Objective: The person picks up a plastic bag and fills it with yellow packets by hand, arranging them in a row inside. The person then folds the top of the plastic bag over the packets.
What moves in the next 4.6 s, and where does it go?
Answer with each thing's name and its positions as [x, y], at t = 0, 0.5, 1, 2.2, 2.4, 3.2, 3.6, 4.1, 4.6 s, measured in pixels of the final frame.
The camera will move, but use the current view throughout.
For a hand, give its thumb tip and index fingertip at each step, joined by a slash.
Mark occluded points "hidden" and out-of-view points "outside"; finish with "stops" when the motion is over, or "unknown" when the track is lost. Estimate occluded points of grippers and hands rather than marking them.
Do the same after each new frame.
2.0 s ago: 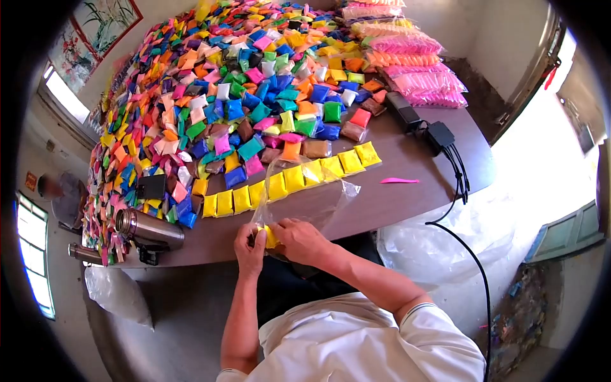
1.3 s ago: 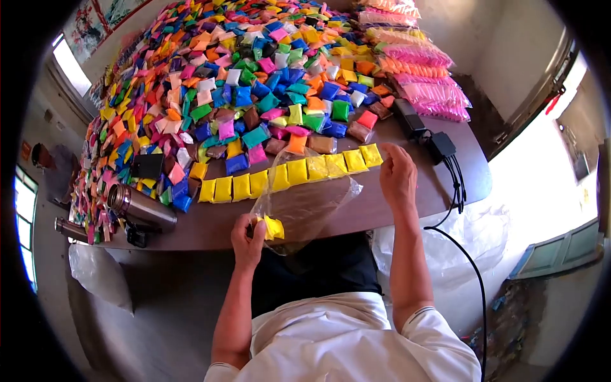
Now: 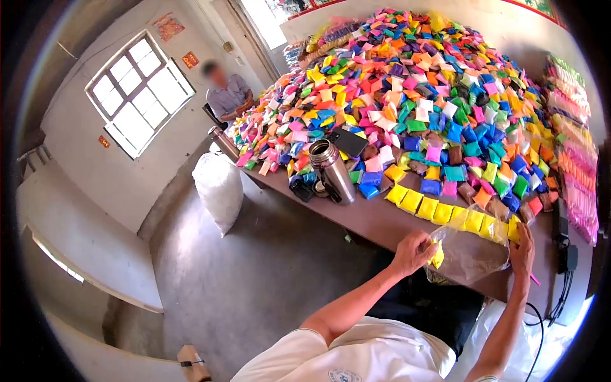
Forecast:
yellow packet: [518, 226] [537, 246] [467, 253] [453, 255] stops
yellow packet: [514, 231] [534, 247] [463, 254] [449, 253] stops
yellow packet: [488, 226] [488, 226] [488, 226] [488, 226] [488, 226] [488, 226] [488, 226] [487, 226] [498, 234]
right hand: [517, 243]/[521, 224] [542, 259]/[544, 250] [470, 255]/[475, 256] [452, 270]/[462, 257] [498, 250]/[500, 242] [504, 239]/[502, 224] [508, 234]/[510, 221] [497, 223]/[494, 215] [504, 232]/[507, 224]

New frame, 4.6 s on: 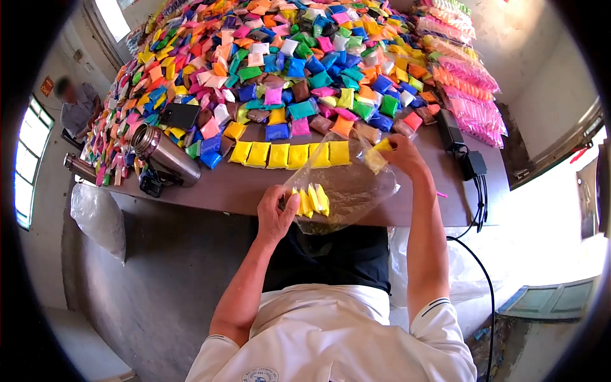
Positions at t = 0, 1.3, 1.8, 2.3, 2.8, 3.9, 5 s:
yellow packet: [381, 151] [339, 195] stops
yellow packet: [375, 159] [329, 196] stops
right hand: [381, 156]/[382, 146] [341, 202]/[343, 180] [337, 209]/[348, 192] [336, 214]/[333, 181] [334, 213]/[328, 183] [353, 132]/[351, 132] [347, 161]/[338, 139]

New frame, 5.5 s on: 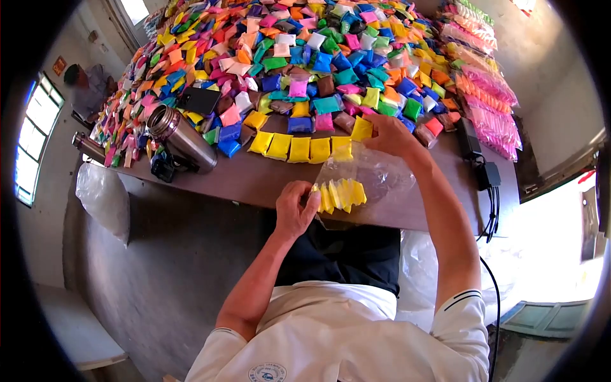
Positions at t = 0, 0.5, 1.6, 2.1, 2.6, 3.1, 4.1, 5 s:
yellow packet: [362, 130] hidden [377, 146] [376, 150] [458, 138] [375, 184] [373, 189] [374, 189]
yellow packet: [341, 148] [340, 146] [373, 152] [372, 155] [447, 143] [367, 190] stops
right hand: [367, 143]/[365, 119] [348, 162]/[339, 138] [382, 148]/[373, 134] [383, 149]/[370, 140] [453, 160]/[434, 136] [370, 191]/[377, 183] [373, 204]/[373, 174] [371, 205]/[376, 183]

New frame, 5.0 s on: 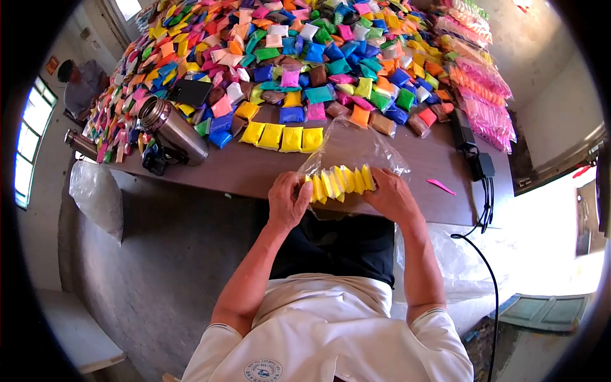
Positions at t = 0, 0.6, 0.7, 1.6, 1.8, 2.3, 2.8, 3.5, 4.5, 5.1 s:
clear plastic bag: [351, 166] [352, 165] [350, 166] [336, 172] [335, 171] [330, 175] [337, 172] [349, 166] stops
yellow packet: [312, 139] [312, 139] [312, 139] [304, 140] [306, 142] [283, 141] [282, 108] [391, 167] [383, 169] [383, 170]
yellow packet: [291, 139] [291, 139] [291, 139] [291, 139] [291, 139] [282, 142] [283, 111] [386, 170] [375, 174] [376, 174]
right hand: [364, 194]/[370, 172] [370, 196]/[375, 173] [369, 188]/[371, 169] [317, 157]/[313, 138] [317, 155]/[314, 136] [292, 148]/[287, 130] [289, 130]/[291, 108] [382, 177]/[390, 167] [382, 175]/[388, 181] [404, 155]/[396, 155]

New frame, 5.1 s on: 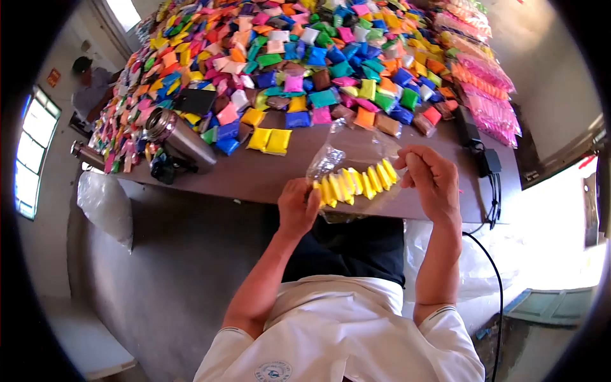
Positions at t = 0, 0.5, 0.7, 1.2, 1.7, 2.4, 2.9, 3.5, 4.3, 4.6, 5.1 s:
yellow packet: [278, 141] [276, 142] [274, 143] [278, 151] [312, 158] [375, 173] [403, 165] [401, 159] stops
yellow packet: [260, 139] [260, 139] [260, 139] [260, 139] [251, 143] [371, 171] [398, 166] stops
right hand: [409, 156]/[402, 156] [280, 144]/[283, 132] [279, 151]/[282, 140] [282, 155]/[279, 145] [256, 146]/[255, 132] [376, 188]/[380, 164] [402, 174]/[407, 161] [399, 167]/[408, 170] [408, 158]/[408, 159] [409, 155]/[410, 156] [406, 164]/[409, 163]

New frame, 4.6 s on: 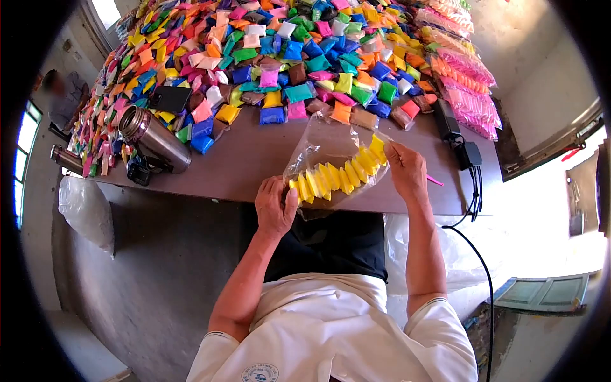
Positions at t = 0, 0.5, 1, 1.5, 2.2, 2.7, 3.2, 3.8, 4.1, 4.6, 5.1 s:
clear plastic bag: [336, 166] [337, 168] [338, 168] [338, 168] [335, 166] [336, 166] [330, 157] [327, 156] [332, 155] stops
small bunch of yellow packets: [299, 189] [298, 190] [299, 189] [298, 190] [296, 190] [295, 190] [289, 175] [289, 169] [295, 169] [296, 170] [299, 174]
yellow packet: [317, 182] [316, 183] [317, 183] [317, 183] [317, 182] [314, 183] [306, 173] hidden hidden hidden hidden
yellow packet: [311, 183] [311, 184] [311, 183] [311, 184] [310, 184] [307, 184] [299, 174] hidden hidden hidden hidden
yellow packet: [332, 177] [332, 176] [332, 176] [332, 176] [331, 175] [330, 176] [321, 170] hidden hidden hidden hidden
yellow packet: [325, 178] [324, 177] [324, 178] [324, 177] [324, 176] [322, 177] [314, 171] hidden hidden hidden hidden
yellow packet: [344, 180] [344, 181] [343, 181] [343, 181] [343, 180] [340, 178] [329, 169] hidden hidden hidden hidden
left hand: [295, 189]/[289, 184] [295, 189]/[288, 184] [295, 189]/[288, 187] [292, 187]/[288, 184] [288, 183]/[285, 186] [282, 181]/[283, 189] [275, 152]/[274, 171] [285, 148]/[282, 148] [304, 161]/[297, 159] [306, 166]/[295, 163] [306, 161]/[294, 164]
right hand: [388, 148]/[388, 149] [384, 158]/[387, 157] [397, 159]/[398, 163] [371, 192]/[369, 181] [347, 207]/[347, 201] [347, 203]/[349, 201] [342, 182]/[345, 176] [338, 162]/[340, 155] [335, 158]/[332, 151] [335, 158]/[330, 154] [313, 172]/[302, 152]

